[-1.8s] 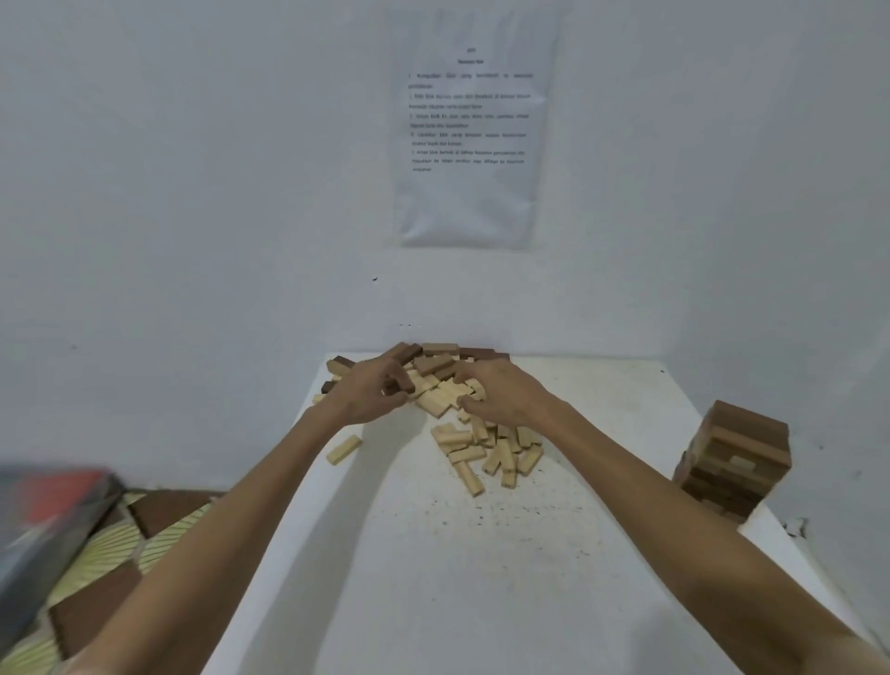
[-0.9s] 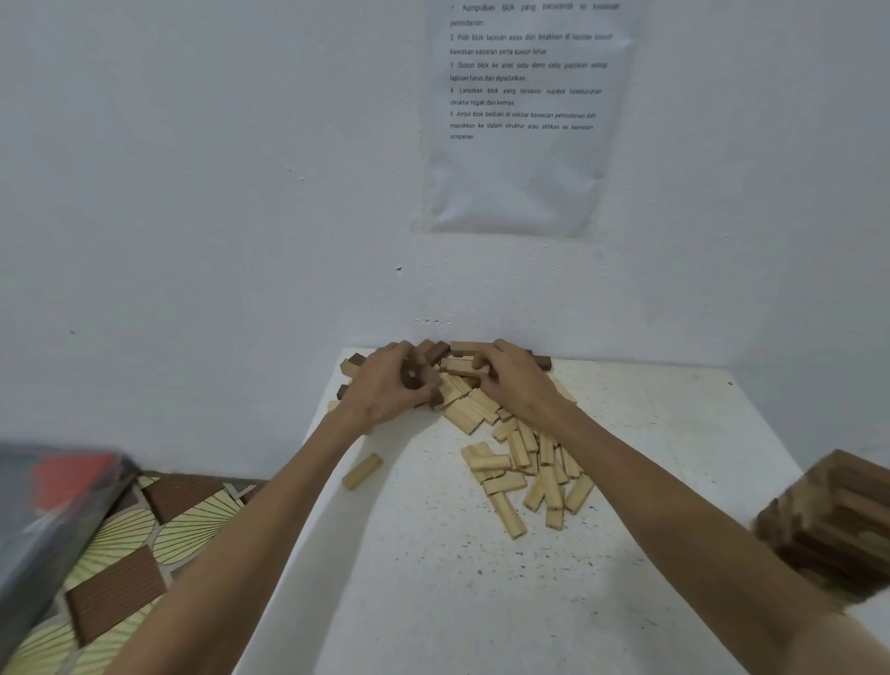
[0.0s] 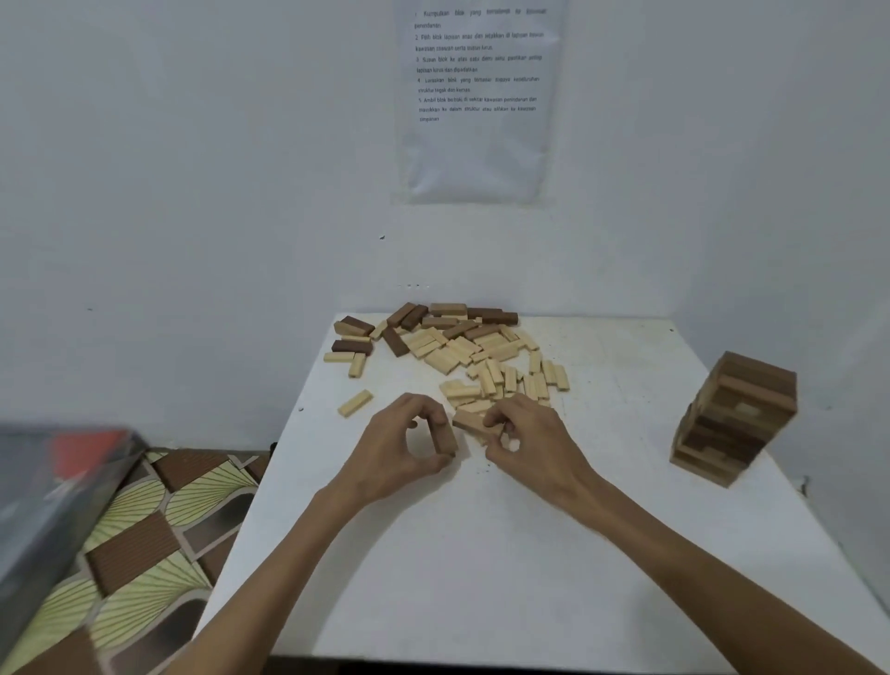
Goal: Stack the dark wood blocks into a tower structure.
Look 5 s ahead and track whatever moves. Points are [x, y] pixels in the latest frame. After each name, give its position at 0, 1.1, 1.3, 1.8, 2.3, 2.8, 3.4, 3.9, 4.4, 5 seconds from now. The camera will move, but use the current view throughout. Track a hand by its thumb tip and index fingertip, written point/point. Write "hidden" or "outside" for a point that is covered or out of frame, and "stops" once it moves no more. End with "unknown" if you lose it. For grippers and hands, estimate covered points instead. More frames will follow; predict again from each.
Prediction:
brown wooden block: [442, 437] [447, 491] [442, 488] [450, 478] [510, 401] [623, 358] [728, 349] [738, 359] stops
pair of brown wooden blocks: [476, 425] [473, 486] [470, 486] [477, 479] [542, 405] [663, 366] [774, 359] [783, 372] stops
left hand: [445, 462]/[443, 424] [453, 519]/[446, 470] [456, 522]/[449, 463] [467, 502]/[462, 464] [519, 421]/[524, 389] [632, 386]/[643, 353] [739, 376]/[749, 326] [746, 385]/[756, 336] stops
right hand: [494, 442]/[488, 430] [481, 517]/[470, 455] [477, 517]/[466, 454] [480, 499]/[472, 456] [539, 422]/[538, 383] [652, 389]/[656, 349] [756, 382]/[767, 335] [770, 390]/[781, 343] stops

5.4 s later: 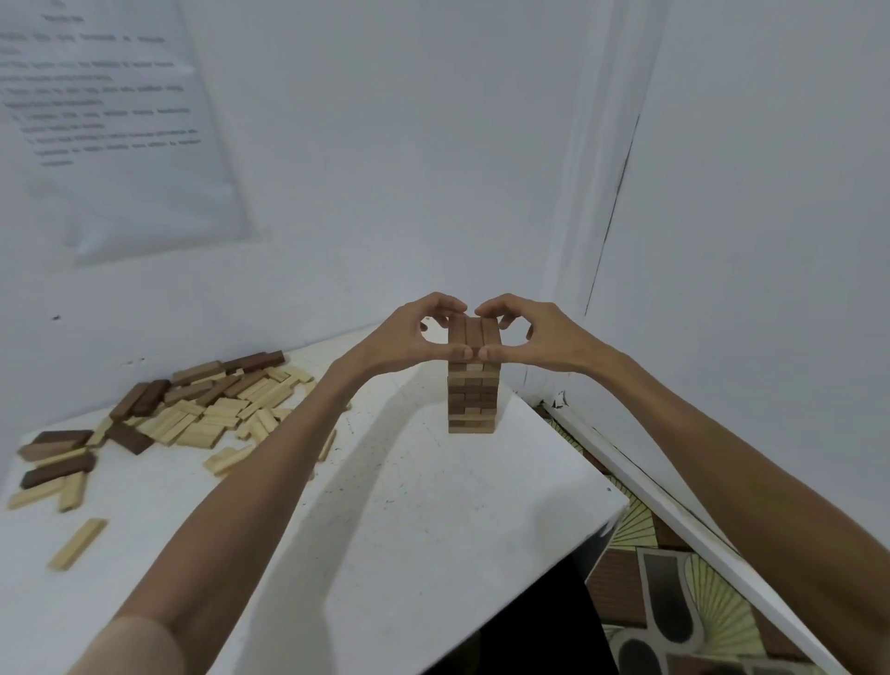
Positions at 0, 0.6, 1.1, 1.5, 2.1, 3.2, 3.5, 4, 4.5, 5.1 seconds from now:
pair of dark and tan wooden blocks: [56, 444] [56, 444] [56, 444] [56, 444] [56, 444] [47, 437] [50, 438] [64, 434] [121, 485] [218, 593]
dark brown wooden block: [129, 437] [129, 437] [129, 437] [129, 437] [129, 437] [115, 437] [116, 435] [117, 433] [185, 463] [267, 562]
left hand: [468, 352]/[462, 313] [426, 311]/[428, 303] [310, 353]/[309, 330] [197, 443]/[194, 413] [96, 508]/[78, 490] [65, 440]/[19, 442] [75, 440]/[44, 438] [94, 432]/[54, 433] [154, 494]/[110, 476] [244, 614]/[199, 587]
right hand: [481, 351]/[480, 313] [468, 313]/[465, 288] [353, 339]/[350, 303] [263, 421]/[252, 387] [178, 466]/[168, 440] [140, 445]/[140, 435] [140, 446]/[140, 435] [141, 436]/[137, 429] [213, 464]/[203, 456] [283, 576]/[282, 563]

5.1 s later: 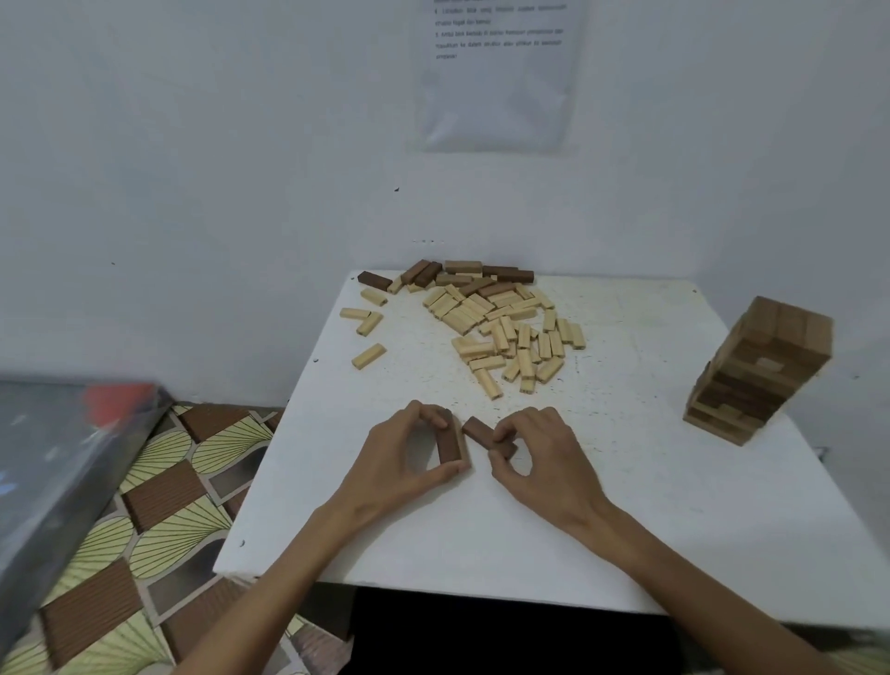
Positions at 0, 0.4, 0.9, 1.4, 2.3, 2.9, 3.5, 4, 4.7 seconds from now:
pair of dark and tan wooden blocks: [451, 438] [444, 443] [442, 443] [444, 454] [441, 455] [441, 454] [441, 453] [441, 454] [469, 407]
dark brown wooden block: [488, 437] [475, 442] [468, 437] [466, 439] [440, 429] [439, 428] [439, 429] [440, 429] [470, 384]
left hand: [464, 464]/[441, 426] [453, 469]/[439, 433] [422, 453]/[444, 398] [433, 477]/[470, 427] [426, 471]/[431, 420] [428, 470]/[427, 428] [431, 480]/[427, 402] [424, 478]/[421, 443] [450, 426]/[452, 392]
right hand: [495, 455]/[496, 445] [494, 474]/[479, 444] [465, 475]/[472, 441] [429, 489]/[470, 448] [456, 473]/[450, 422] [457, 469]/[462, 436] [459, 469]/[461, 435] [459, 471]/[447, 408] [493, 426]/[487, 393]

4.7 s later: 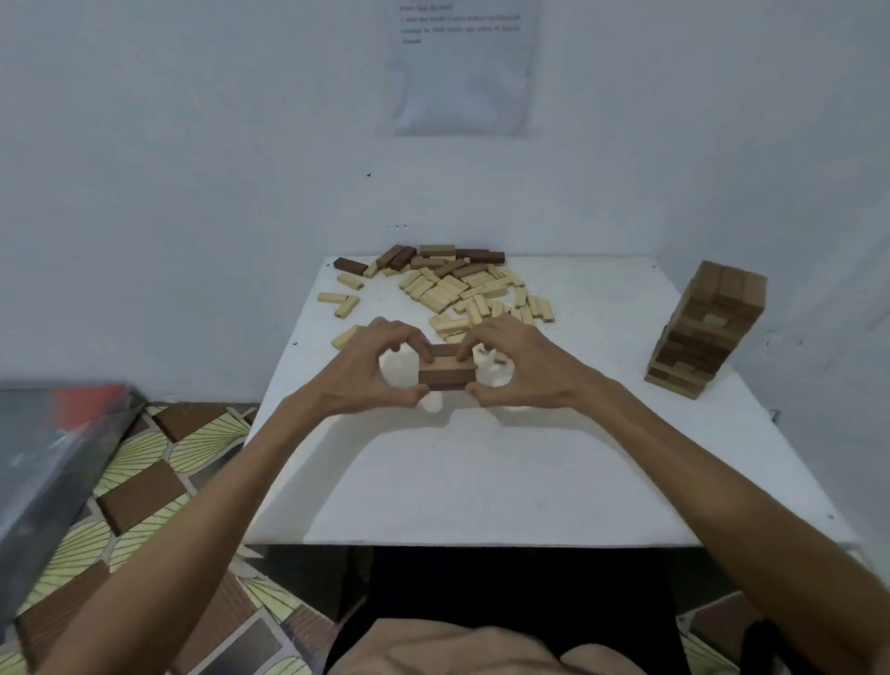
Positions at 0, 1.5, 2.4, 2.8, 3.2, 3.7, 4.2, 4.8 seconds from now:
pair of dark and tan wooden blocks: [446, 372] [728, 260] [738, 278] stops
dark brown wooden block: [446, 349] [733, 244] [742, 261] stops
left hand: [429, 391]/[430, 360] [698, 267]/[708, 245] [714, 282]/[718, 263] [712, 280]/[715, 263] [718, 281]/[717, 239] [646, 231]/[647, 198] [494, 250]/[490, 219] [373, 298]/[367, 278]
right hand: [469, 389]/[463, 359] [751, 284]/[752, 254] [757, 303]/[761, 273] [760, 301]/[763, 272] [758, 287]/[782, 237] [700, 247]/[705, 210] [542, 246]/[543, 208] [422, 284]/[422, 257]

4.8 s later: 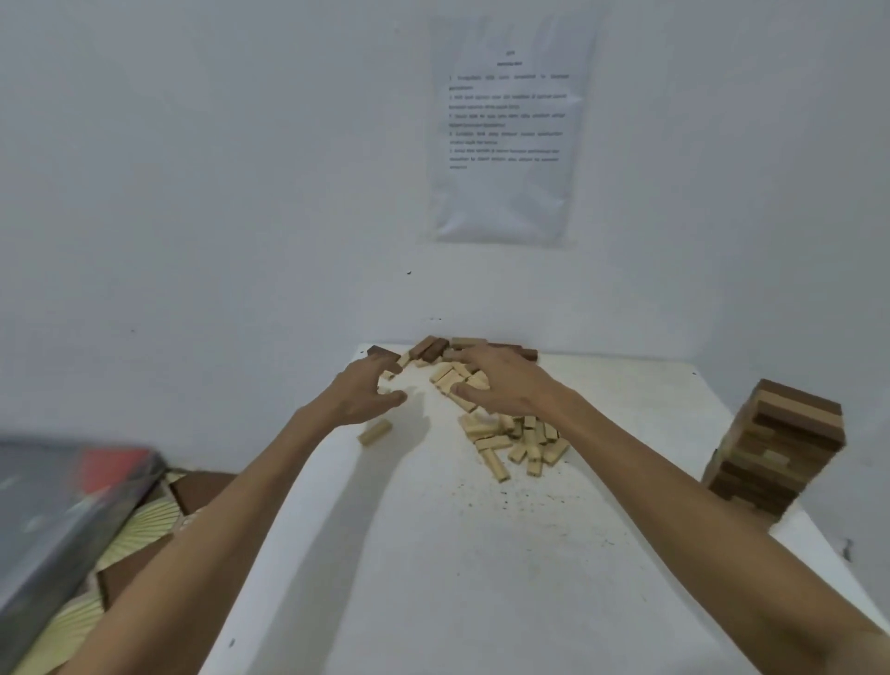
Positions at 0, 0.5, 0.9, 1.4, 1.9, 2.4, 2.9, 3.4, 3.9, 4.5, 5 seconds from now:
dark brown wooden block: [382, 353] [387, 355] [386, 358] [387, 360] [386, 362] [393, 364] [418, 467] [441, 527] [446, 530] [450, 532] [479, 481]
pair of tan and dark wooden blocks: [430, 348] [430, 348] [426, 345] [423, 341] [419, 345] [424, 347] [449, 462] [465, 529] [474, 535] [479, 538] [511, 487]
left hand: [403, 396]/[398, 374] [390, 368]/[398, 360] [392, 351]/[378, 346] [393, 360]/[382, 354] [392, 366]/[380, 356] [392, 377]/[391, 356] [419, 489]/[422, 457] [443, 555]/[449, 514] [447, 559]/[448, 515] [463, 566]/[462, 518] [490, 510]/[492, 471]
right hand: [454, 388]/[454, 358] [431, 368]/[433, 355] [422, 358]/[434, 344] [412, 352]/[427, 338] [406, 363]/[421, 343] [415, 366]/[427, 344] [443, 493]/[452, 460] [455, 564]/[468, 512] [477, 571]/[482, 525] [477, 570]/[479, 523] [508, 512]/[510, 473]

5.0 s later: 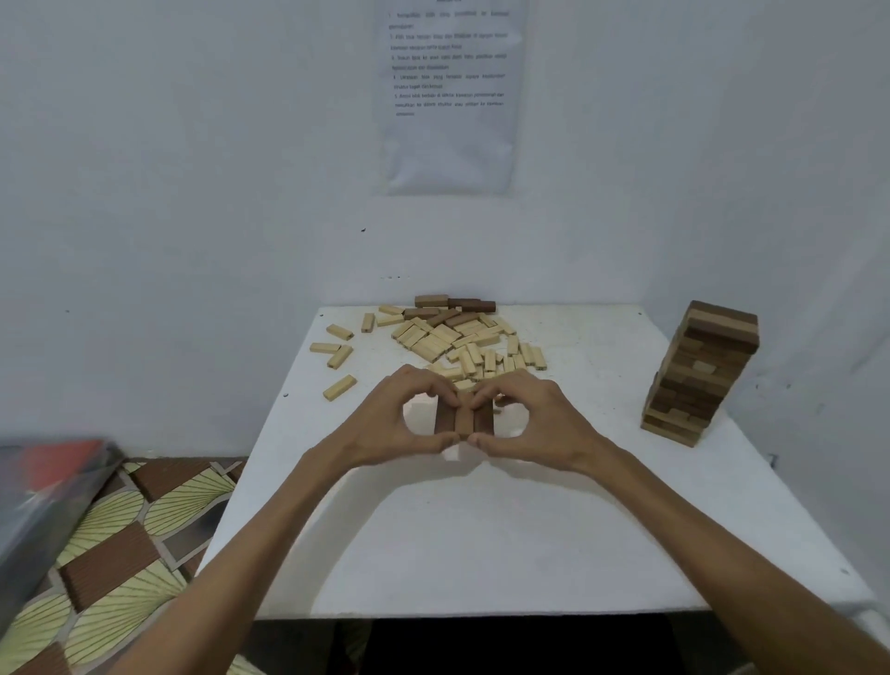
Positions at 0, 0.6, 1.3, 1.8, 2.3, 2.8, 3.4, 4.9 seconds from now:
dark brown wooden block: [445, 416] [534, 308] [654, 284] [699, 294] [704, 305] stops
pair of tan and dark wooden blocks: [474, 415] [564, 311] [687, 288] [733, 302] [738, 313] stops
left hand: [456, 439]/[456, 402] [545, 328]/[548, 299] [666, 301]/[673, 267] [707, 313]/[716, 268] [716, 323]/[722, 280] [719, 325]/[723, 280] [717, 325]/[719, 282] [503, 324]/[503, 303]
right hand: [473, 438]/[473, 402] [559, 327]/[561, 301] [681, 305]/[693, 259] [726, 317]/[740, 272] [731, 330]/[745, 286] [736, 328]/[749, 285] [734, 331]/[747, 288] [554, 304]/[556, 277]

